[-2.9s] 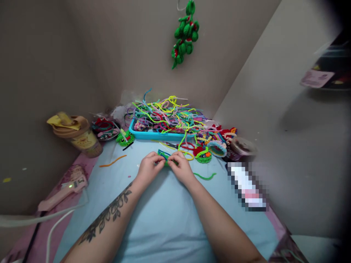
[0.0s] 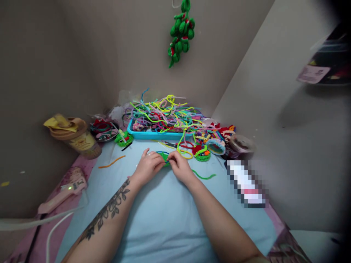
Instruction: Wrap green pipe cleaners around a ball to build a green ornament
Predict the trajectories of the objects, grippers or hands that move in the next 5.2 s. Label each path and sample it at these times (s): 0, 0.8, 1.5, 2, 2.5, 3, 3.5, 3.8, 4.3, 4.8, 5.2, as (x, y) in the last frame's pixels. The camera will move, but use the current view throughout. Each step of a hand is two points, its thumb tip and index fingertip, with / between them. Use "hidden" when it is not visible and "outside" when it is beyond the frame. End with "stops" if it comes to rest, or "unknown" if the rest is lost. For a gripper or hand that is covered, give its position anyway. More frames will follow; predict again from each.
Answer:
green woven ornament with blue rim: (163, 159) (162, 163) (145, 149) (158, 158) (156, 157) (161, 160) (161, 160) (168, 179) (176, 202) (164, 161) (165, 162)
green pipe cleaner strand: (204, 178) (200, 172) (166, 148) (173, 152) (172, 152) (172, 150) (173, 153) (178, 177) (177, 172) (144, 141) (173, 140)
left hand: (164, 164)/(165, 165) (158, 159)/(159, 163) (141, 146)/(141, 149) (152, 154)/(152, 157) (150, 152)/(150, 155) (154, 155)/(152, 158) (158, 157)/(156, 160) (165, 171)/(162, 174) (175, 193)/(174, 196) (159, 156)/(157, 159) (160, 158)/(160, 161)
right hand: (171, 161)/(168, 159) (172, 160)/(169, 163) (178, 154)/(174, 154) (182, 152)/(179, 154) (183, 151)/(181, 153) (174, 154)/(175, 153) (177, 152)/(176, 147) (171, 167)/(166, 164) (177, 157)/(178, 156) (174, 155)/(172, 150) (171, 157)/(171, 158)

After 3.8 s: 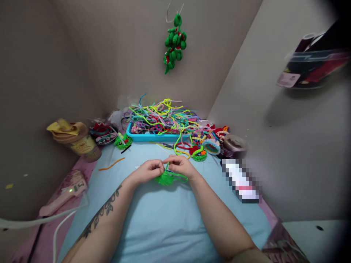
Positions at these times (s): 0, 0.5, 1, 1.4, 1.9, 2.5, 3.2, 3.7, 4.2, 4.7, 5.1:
green woven ornament with blue rim: (166, 178) (174, 199) (163, 161) (164, 162) (164, 161) (164, 159) (163, 156) (165, 159) stops
green pipe cleaner strand: (174, 173) (173, 168) (142, 142) (168, 140) (177, 146) (158, 140) (156, 139) (173, 146) (161, 139) (167, 142) (177, 145)
left hand: (164, 171)/(161, 173) (173, 191)/(173, 194) (157, 157)/(156, 159) (158, 159)/(158, 162) (159, 160)/(159, 162) (160, 159)/(161, 156) (163, 162)/(163, 163) (165, 163)/(165, 163) (164, 163)/(163, 163) (163, 163)/(161, 162) (166, 165)/(165, 164)
right hand: (168, 166)/(165, 163) (175, 157)/(175, 156) (171, 155)/(169, 150) (169, 157)/(169, 158) (170, 156)/(171, 157) (165, 161)/(167, 155) (169, 157)/(170, 155) (169, 156)/(170, 158) (168, 156)/(168, 157) (168, 156)/(167, 160) (166, 159)/(165, 157)

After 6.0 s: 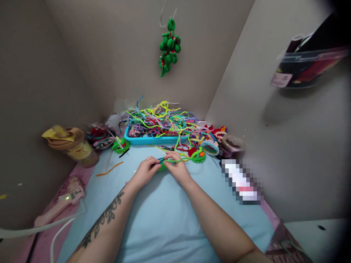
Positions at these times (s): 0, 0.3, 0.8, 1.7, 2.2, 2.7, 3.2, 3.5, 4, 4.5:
green woven ornament with blue rim: (162, 165) (164, 165) (163, 166) (160, 163) (163, 167) (161, 165) (159, 170) (158, 172) (159, 169) (160, 166)
green pipe cleaner strand: (180, 160) (187, 159) (186, 161) (190, 163) (187, 166) (184, 159) (175, 159) (180, 172) (183, 164) (183, 159)
left hand: (161, 164)/(160, 167) (161, 163)/(161, 166) (162, 164)/(162, 164) (162, 168)/(160, 160) (160, 166)/(159, 170) (158, 164)/(158, 167) (160, 166)/(159, 170) stops
right hand: (165, 162)/(165, 159) (168, 159)/(169, 159) (166, 161)/(168, 160) (167, 162)/(168, 155) (166, 166)/(169, 159) (166, 162)/(166, 158) (162, 166)/(162, 165) (160, 168)/(161, 168) (162, 166)/(163, 167) (164, 165)/(163, 159)

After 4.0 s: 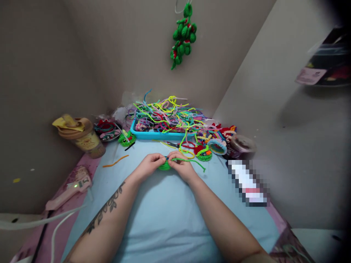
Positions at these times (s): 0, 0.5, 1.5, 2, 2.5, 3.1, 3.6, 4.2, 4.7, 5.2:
green woven ornament with blue rim: (165, 164) (166, 162) (167, 159) (168, 162) (164, 157) (153, 147) (164, 158) (168, 155) stops
green pipe cleaner strand: (190, 161) (190, 156) (192, 154) (191, 151) (188, 150) (173, 145) (179, 147) (180, 149) (180, 148) (178, 148)
left hand: (166, 160)/(165, 165) (167, 162)/(167, 164) (167, 161)/(167, 160) (166, 160)/(165, 164) (164, 157)/(163, 159) (153, 149)/(153, 151) (164, 158)/(161, 162) (168, 162)/(164, 159) (168, 162)/(168, 156) (168, 160)/(168, 157)
right hand: (169, 161)/(169, 162) (170, 160)/(170, 155) (173, 157)/(172, 156) (174, 155)/(174, 155) (175, 152)/(175, 153) (181, 151)/(179, 148) (178, 152)/(177, 150) (175, 153)/(179, 153) (175, 154)/(178, 154) (179, 151)/(179, 147)

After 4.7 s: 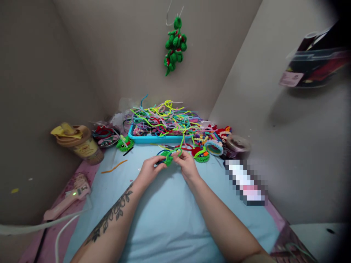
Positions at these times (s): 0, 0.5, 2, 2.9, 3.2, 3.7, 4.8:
green woven ornament with blue rim: (166, 157) (164, 157) (159, 154) (163, 154) (163, 155) (164, 155) (165, 162)
green pipe cleaner strand: (178, 150) (175, 151) (171, 158) (170, 173) (174, 170) (174, 163) (178, 151)
right hand: (173, 157)/(176, 156) (177, 153)/(177, 150) (163, 173)/(159, 172) (170, 158)/(172, 157) (171, 158)/(170, 158) (168, 162)/(167, 157) (170, 160)/(169, 161)

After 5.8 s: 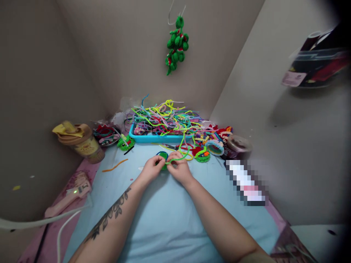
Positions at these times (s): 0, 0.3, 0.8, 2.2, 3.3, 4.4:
green pipe cleaner strand: (182, 158) (181, 159) (180, 156) (184, 151) (178, 149) (163, 141)
left hand: (165, 160)/(165, 164) (164, 160)/(164, 164) (163, 158)/(163, 162) (167, 161)/(165, 162) (171, 168)/(167, 169) (162, 159)/(164, 160)
right hand: (169, 164)/(167, 163) (169, 165)/(166, 163) (167, 163)/(165, 162) (173, 155)/(174, 156) (169, 159)/(165, 157) (176, 157)/(176, 151)

